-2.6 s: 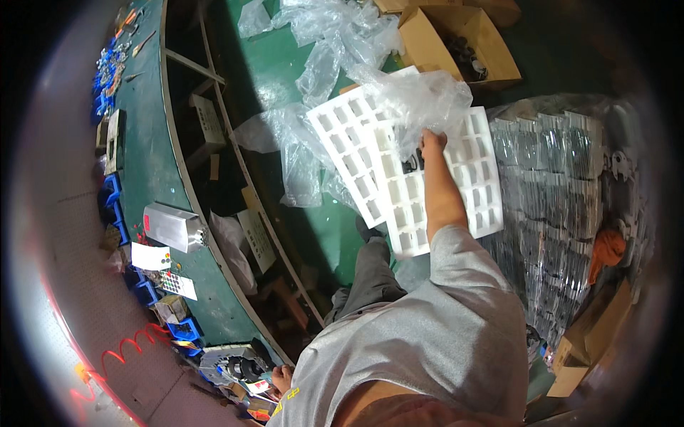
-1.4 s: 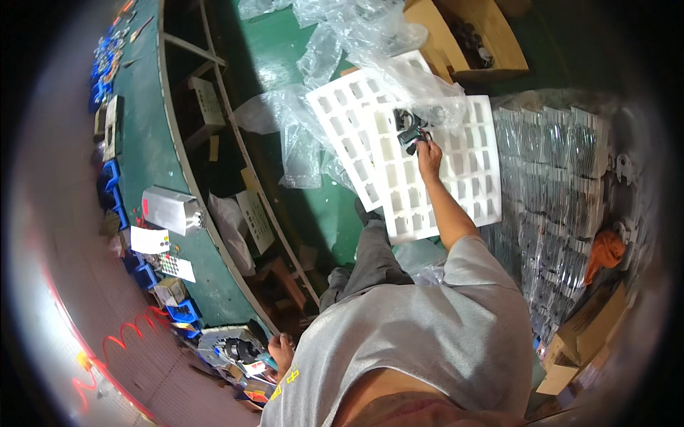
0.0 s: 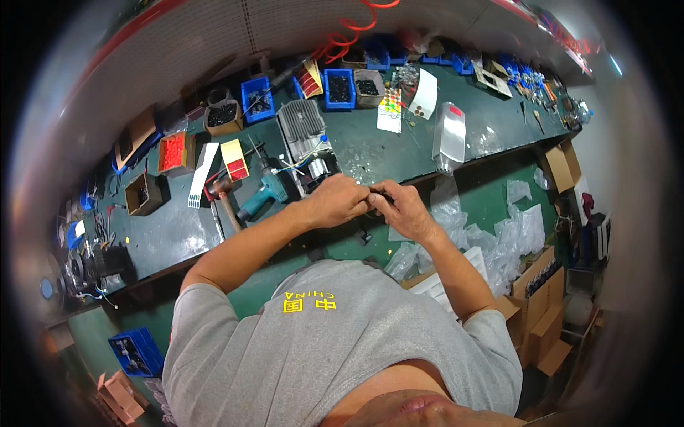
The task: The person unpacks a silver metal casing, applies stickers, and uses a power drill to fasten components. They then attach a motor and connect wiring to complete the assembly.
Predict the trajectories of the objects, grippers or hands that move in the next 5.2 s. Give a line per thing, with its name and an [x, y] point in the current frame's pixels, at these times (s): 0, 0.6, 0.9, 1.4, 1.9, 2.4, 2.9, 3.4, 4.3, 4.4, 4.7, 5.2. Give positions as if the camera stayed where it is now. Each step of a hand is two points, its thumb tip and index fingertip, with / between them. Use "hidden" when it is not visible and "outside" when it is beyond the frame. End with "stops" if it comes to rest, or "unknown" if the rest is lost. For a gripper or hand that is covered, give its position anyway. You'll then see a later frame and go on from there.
black control module with cable: [374, 205] [395, 167] [408, 153] [371, 148] [321, 179] [292, 192] [280, 204] [292, 202] [295, 179] [295, 179] [295, 177] [316, 177]
left hand: [369, 209]/[361, 205] [315, 120]/[310, 117] [313, 105]/[309, 102] [303, 122]/[298, 101] [333, 197]/[319, 164] [304, 202]/[286, 178] [293, 212]/[272, 193] [305, 215]/[290, 186] [304, 191]/[293, 162] [305, 191]/[293, 162] [307, 190]/[295, 159] [327, 192]/[310, 162]
right hand: [374, 197]/[376, 196] [392, 143]/[393, 165] [396, 126]/[396, 147] [373, 115]/[367, 125] [336, 151]/[336, 158] [328, 166]/[325, 169] [317, 174]/[311, 184] [281, 169]/[280, 166] [307, 167]/[308, 172] [307, 168]/[308, 172] [307, 166]/[308, 171] [323, 173]/[324, 173]

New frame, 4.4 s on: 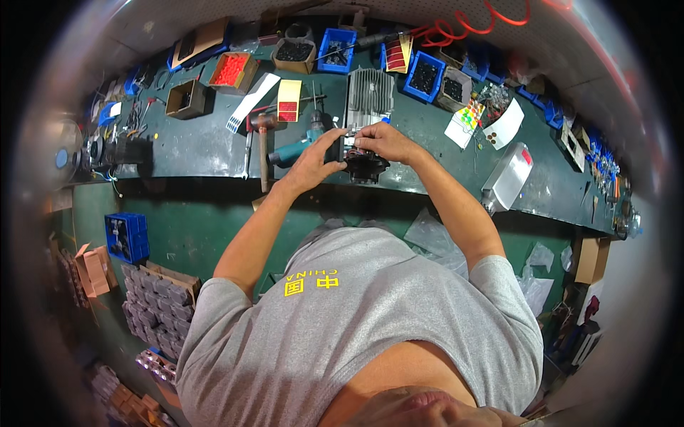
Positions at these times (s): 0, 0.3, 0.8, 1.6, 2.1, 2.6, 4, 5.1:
black control module with cable: [338, 151] [339, 149] [359, 159] [403, 152] [409, 162] [403, 154] stops
thin wire lead: hidden hidden hidden hidden hidden hidden [490, 96] [389, 133]
left hand: [342, 166]/[344, 132] [345, 166]/[347, 130] [364, 178]/[361, 141] [337, 140]/[334, 138] [326, 158]/[326, 154] [310, 186]/[312, 185] [306, 218]/[306, 216] [389, 112]/[395, 114]
right hand: [356, 144]/[355, 148] [356, 142]/[355, 147] [368, 158]/[370, 157] [418, 149]/[413, 157] [419, 163]/[413, 159] [431, 165]/[429, 161] [483, 97]/[482, 94] [394, 141]/[396, 146]

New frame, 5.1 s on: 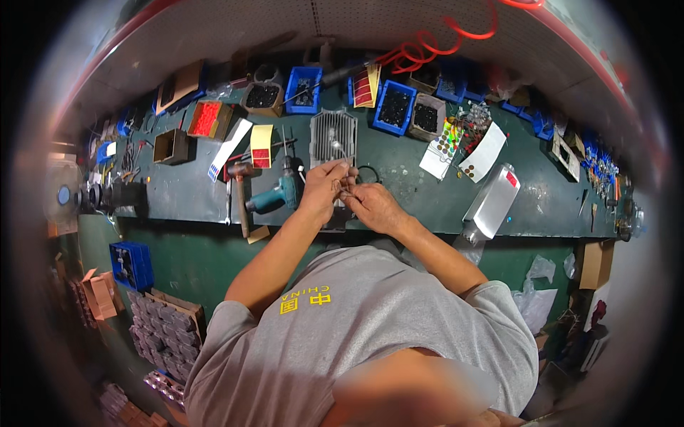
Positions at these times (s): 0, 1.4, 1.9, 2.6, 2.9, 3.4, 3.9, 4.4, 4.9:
thin wire lead: [344, 187] [348, 153] [338, 138] [332, 145] [332, 145] [332, 141] [334, 128] [339, 115] [335, 117]
left hand: [344, 164]/[352, 163] [339, 172]/[335, 175] [326, 156]/[331, 162] [333, 157]/[338, 162] [335, 160]/[337, 162] [338, 162]/[332, 150] [336, 163]/[331, 142] stops
right hand: [346, 196]/[352, 199] [356, 137]/[358, 138] [344, 123]/[348, 119] [336, 133]/[336, 130] [337, 133]/[336, 129] [338, 134]/[336, 131] [339, 115]/[335, 118] [348, 92]/[346, 91] [338, 93]/[341, 95]

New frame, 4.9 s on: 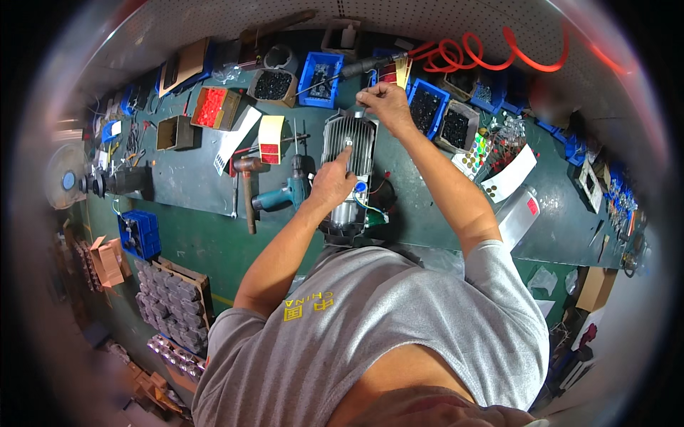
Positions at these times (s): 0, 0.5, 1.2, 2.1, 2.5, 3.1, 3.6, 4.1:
thin wire lead: [354, 123] [348, 126] [347, 126] [349, 151] [347, 158] [346, 158] [356, 176] [354, 179]
left hand: [349, 176]/[346, 149] [350, 176]/[346, 150] [350, 176]/[346, 150] [357, 177]/[348, 157] [352, 179]/[346, 174] stops
right hand: [359, 95]/[363, 97] [348, 104]/[354, 104] [346, 103]/[352, 104] [355, 144]/[352, 139] [354, 143]/[350, 137] [353, 138]/[350, 136] [361, 179]/[364, 169] [358, 187]/[361, 180]

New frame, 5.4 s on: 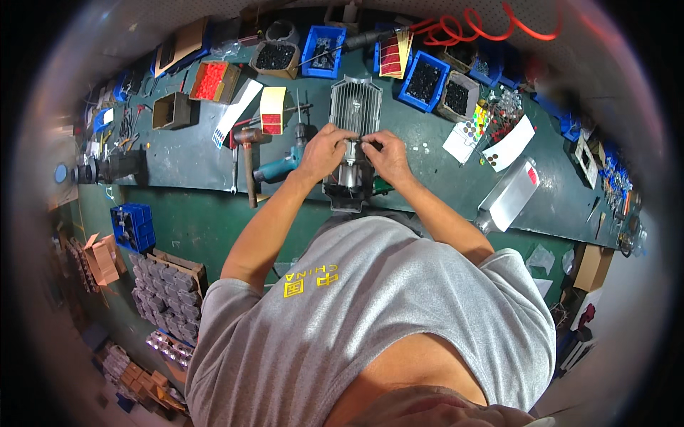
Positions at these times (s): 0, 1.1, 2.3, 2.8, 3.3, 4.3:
slim metal hand tool: [235, 173] [235, 173] [233, 179] [315, 181] [344, 161] [347, 159]
left hand: [343, 143]/[353, 135] [293, 148]/[294, 140] [238, 187]/[234, 187] [308, 185]/[315, 179] [340, 179]/[344, 163] [345, 175]/[347, 161]

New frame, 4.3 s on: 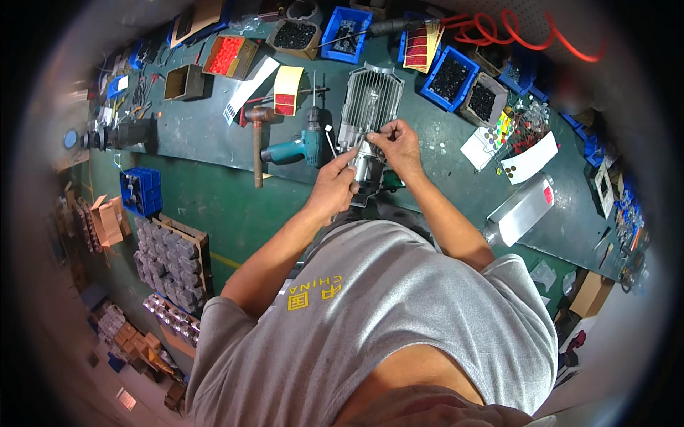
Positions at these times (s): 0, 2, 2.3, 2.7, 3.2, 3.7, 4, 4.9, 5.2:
slim metal hand tool: [357, 153] [366, 149] stops
right hand: [370, 137]/[382, 134] [368, 146]/[377, 133] [375, 155]/[382, 143] [385, 147]/[385, 140] [383, 143]/[383, 140] [361, 168]/[357, 157] [364, 168]/[358, 157] [366, 168]/[364, 160] [369, 168]/[366, 162]

